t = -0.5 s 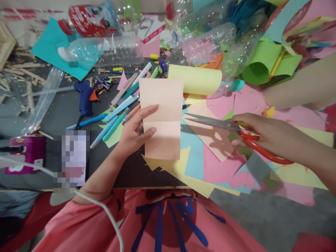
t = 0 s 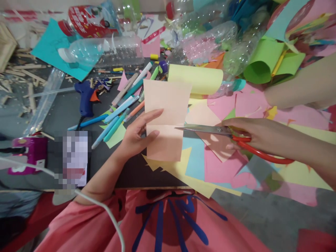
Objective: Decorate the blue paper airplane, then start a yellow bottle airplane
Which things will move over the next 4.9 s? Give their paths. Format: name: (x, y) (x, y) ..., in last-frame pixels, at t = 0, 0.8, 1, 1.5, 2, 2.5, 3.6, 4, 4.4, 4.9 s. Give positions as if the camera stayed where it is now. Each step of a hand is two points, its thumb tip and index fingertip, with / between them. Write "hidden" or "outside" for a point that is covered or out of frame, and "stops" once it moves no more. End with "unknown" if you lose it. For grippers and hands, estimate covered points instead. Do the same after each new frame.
red-handled scissors: (232, 133) (230, 133) (230, 133) (228, 134) (226, 134) (221, 135) (215, 138) (215, 138) (214, 137) (210, 137)
peach paper sheet: (166, 121) (166, 122) (166, 122) (168, 123) (169, 124) (172, 126) (174, 128) stops
left hand: (160, 133)/(161, 110) (160, 134)/(164, 112) (160, 133)/(164, 112) (161, 133)/(165, 112) (162, 134)/(167, 113) (163, 135)/(170, 115) (165, 138)/(172, 118) (164, 138)/(172, 119) (164, 137)/(172, 117) (166, 139)/(174, 119)
right hand: (229, 137)/(223, 136) (228, 136)/(218, 136) (227, 137)/(221, 136) (227, 135)/(217, 135) (227, 135)/(218, 136) (219, 138)/(214, 136) (208, 147)/(211, 141) (208, 146)/(213, 143) (207, 145)/(212, 141) (204, 145)/(208, 140)

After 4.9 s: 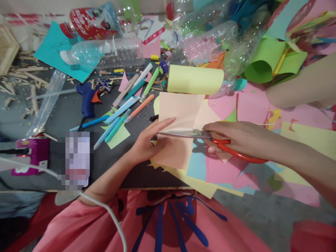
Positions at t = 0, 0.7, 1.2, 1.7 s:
red-handled scissors: (212, 137) (212, 138) (243, 131) hidden
peach paper sheet: (177, 130) (174, 126) (164, 118) (169, 124)
left hand: (167, 139)/(174, 119) (165, 137)/(173, 116) (159, 130)/(160, 107) (164, 136)/(168, 114)
right hand: (205, 145)/(210, 140) (206, 144)/(210, 141) (244, 136)/(238, 132) unknown

